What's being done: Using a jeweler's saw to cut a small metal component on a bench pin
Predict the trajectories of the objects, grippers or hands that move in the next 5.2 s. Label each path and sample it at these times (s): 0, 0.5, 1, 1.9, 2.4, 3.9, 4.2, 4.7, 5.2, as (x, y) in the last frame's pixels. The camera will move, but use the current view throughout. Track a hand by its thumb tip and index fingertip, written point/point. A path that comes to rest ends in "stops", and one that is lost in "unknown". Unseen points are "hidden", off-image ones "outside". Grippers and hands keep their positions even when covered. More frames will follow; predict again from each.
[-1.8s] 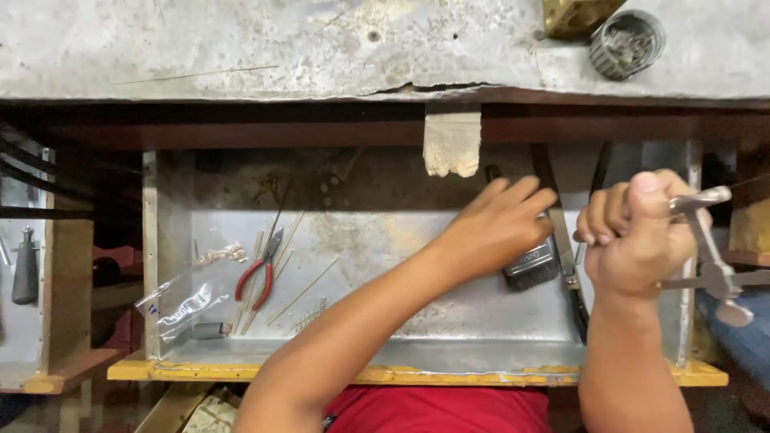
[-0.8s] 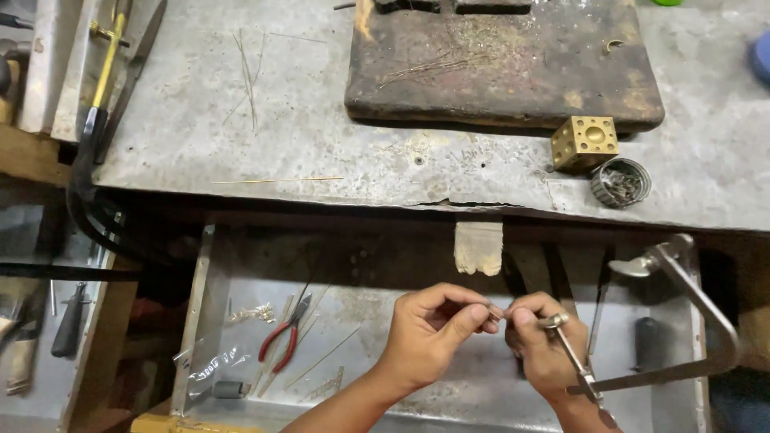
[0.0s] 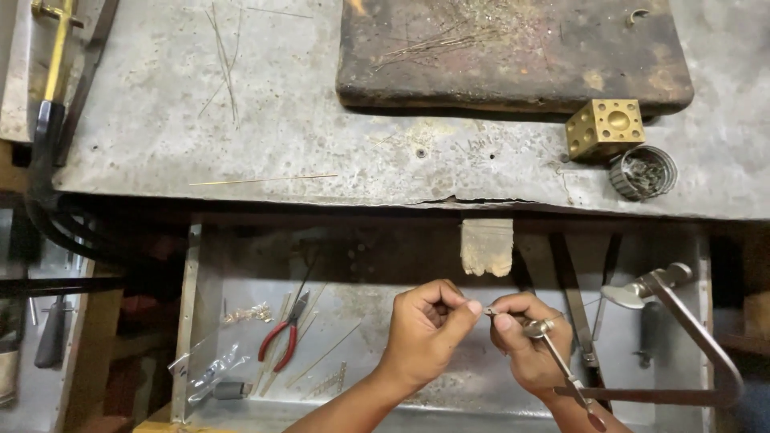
jeweler's saw: (668, 349) (668, 351) (624, 339) (561, 325) (602, 327) (588, 315) (590, 311) (581, 313) (611, 381)
small silver metal component: (488, 312) (496, 314) (502, 308) (499, 284) (444, 267) hidden hidden hidden hidden
left hand: (478, 303)/(467, 317) (493, 316)/(486, 329) (500, 315)/(504, 314) (502, 296)/(503, 297) (438, 275)/(439, 285) (423, 253)/(417, 283) (421, 252)/(416, 280) (422, 252)/(420, 276) (422, 254)/(415, 281)
right hand: (502, 318)/(492, 313) (506, 313)/(496, 314) (504, 312)/(492, 315) (504, 278)/(484, 287) (464, 289)/(470, 284) (461, 280)/(464, 283) (461, 279)/(464, 280) (457, 271)/(480, 287) (491, 279)/(490, 292)

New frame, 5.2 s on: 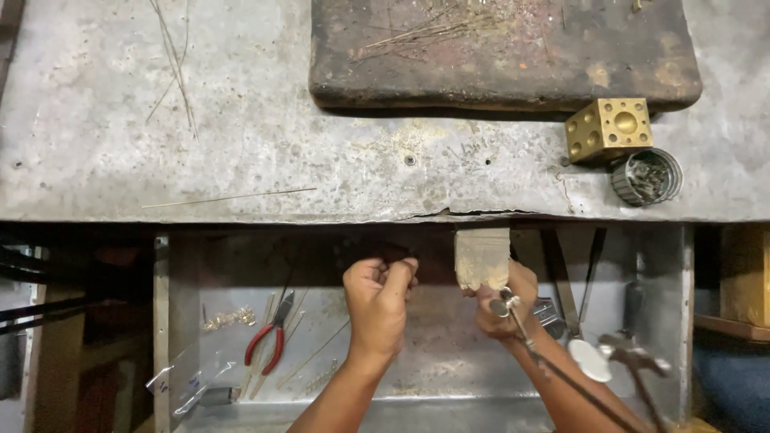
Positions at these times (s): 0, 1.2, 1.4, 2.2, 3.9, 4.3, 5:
jeweler's saw: (602, 385) (529, 351) (533, 353) (529, 343) (544, 342) (552, 347) (571, 372)
left hand: (409, 262)/(403, 293) (413, 261)/(413, 287) (414, 261)/(410, 290) (414, 263)/(414, 286) (495, 301)/(480, 332) (499, 300)/(481, 335) (500, 300)/(507, 301)
right hand: (480, 284)/(479, 293) (452, 274)/(457, 265) (453, 273)/(454, 266) (451, 267)/(444, 265) (461, 295)/(489, 309) (469, 293)/(492, 306) (487, 288)/(505, 296)

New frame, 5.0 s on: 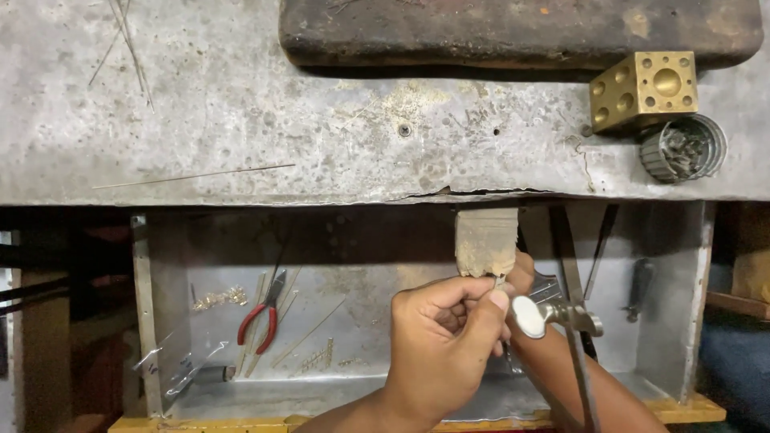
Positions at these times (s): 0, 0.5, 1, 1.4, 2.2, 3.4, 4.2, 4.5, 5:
jeweler's saw: (570, 355) (562, 359) (547, 346) (540, 340) (564, 338) (562, 353) (542, 343) (531, 337) (548, 364)
right hand: (487, 268)/(505, 276) (480, 273)/(498, 280) (482, 281)/(500, 287) (480, 281)/(499, 286) (482, 282)/(501, 285) (486, 285)/(505, 285) (487, 294)/(505, 292) stops

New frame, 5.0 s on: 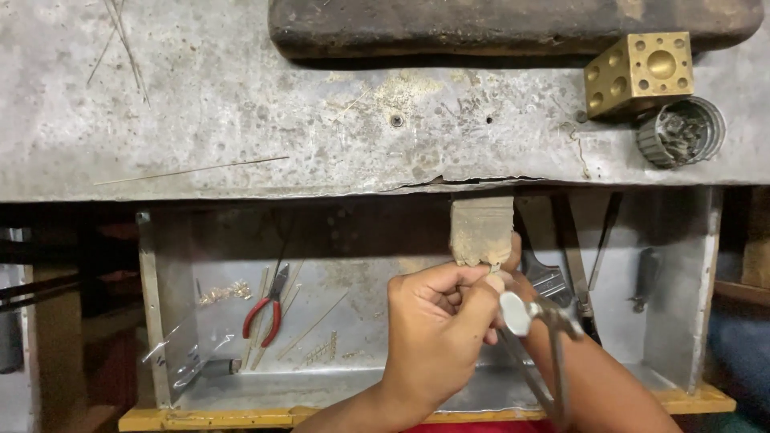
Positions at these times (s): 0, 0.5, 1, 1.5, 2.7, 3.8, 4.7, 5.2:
jeweler's saw: (551, 355) (531, 326) (541, 336) (540, 328) (538, 321) (549, 328) (545, 307) (543, 306)
left hand: (498, 277)/(510, 295) (499, 278)/(508, 287) (487, 284)/(504, 292) (489, 284)/(502, 289) (493, 284)/(506, 293) (488, 285)/(503, 297) (489, 288)/(502, 303) (486, 289)/(494, 314)
right hand: (491, 289)/(508, 286) (490, 290)/(507, 286) (494, 287)/(509, 282) (495, 288)/(510, 282) (495, 282)/(506, 273) (500, 288)/(508, 277) (503, 283)/(508, 270) (500, 275)/(503, 261)

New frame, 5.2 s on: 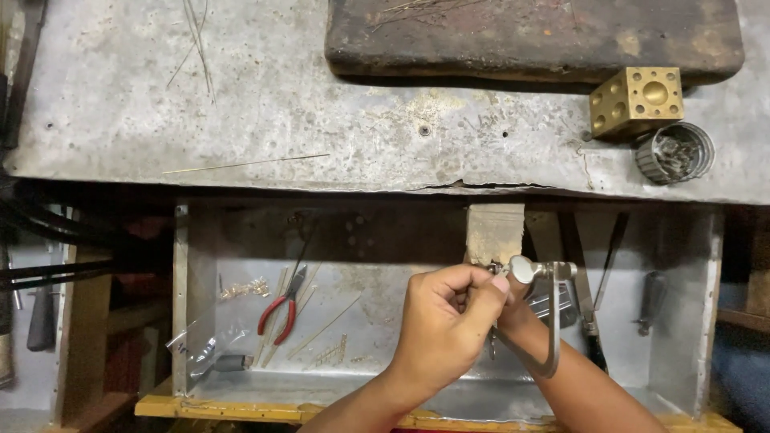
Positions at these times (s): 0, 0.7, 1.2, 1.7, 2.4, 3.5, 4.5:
jeweler's saw: (551, 319) (555, 327) (560, 320) (541, 314) (539, 294) (635, 356) (657, 420)
small silver metal component: (499, 269) (500, 271) (499, 269) (498, 270) (500, 274) (588, 304) (597, 369)
left hand: (502, 282)/(508, 305) (498, 282)/(475, 320) (497, 282)/(486, 320) (497, 284)/(474, 322) (503, 280)/(503, 316) (363, 325)/(347, 305) (257, 233)/(224, 199)
right hand: (510, 286)/(513, 274) (516, 282)/(516, 268) (490, 261)/(523, 264) (487, 264)/(510, 266) (484, 256)/(500, 273) (548, 272)/(536, 317) (547, 352)/(558, 415)

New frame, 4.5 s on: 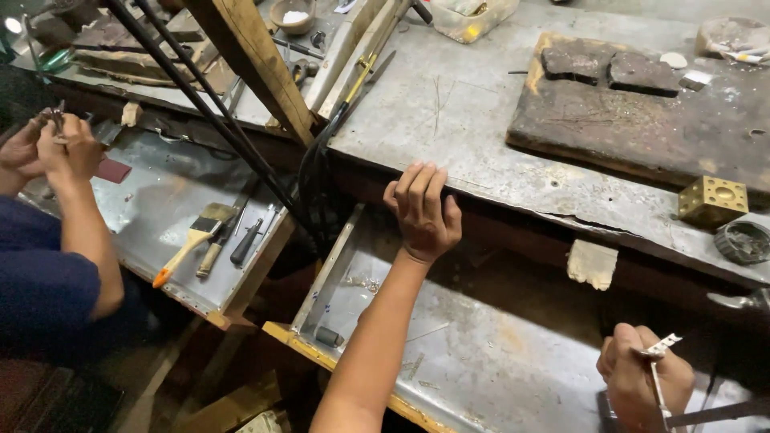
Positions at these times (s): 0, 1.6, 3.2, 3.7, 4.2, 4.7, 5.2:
jeweler's saw: (710, 391) (659, 319) (650, 309) (655, 316) (645, 308) (659, 324) (644, 342)
small silver metal component: (662, 345) (623, 341) (616, 343) (615, 348) (604, 336) (602, 339) (591, 338)
thin straight metal wire: hidden (414, 187) (400, 181) (401, 183) (402, 174) (425, 146) (452, 110)
left hand: (449, 197)/(444, 172) (414, 184)/(412, 184) (397, 178)/(397, 176) (401, 180)/(398, 176) (404, 179)/(401, 173) (431, 167)/(434, 161) (477, 216)/(460, 234)
right hand: (622, 331)/(625, 379) (600, 346)/(615, 362) (577, 345)/(584, 368) (592, 334)/(606, 360) (576, 323)/(584, 372) (582, 340)/(583, 363) (571, 328)/(579, 366)

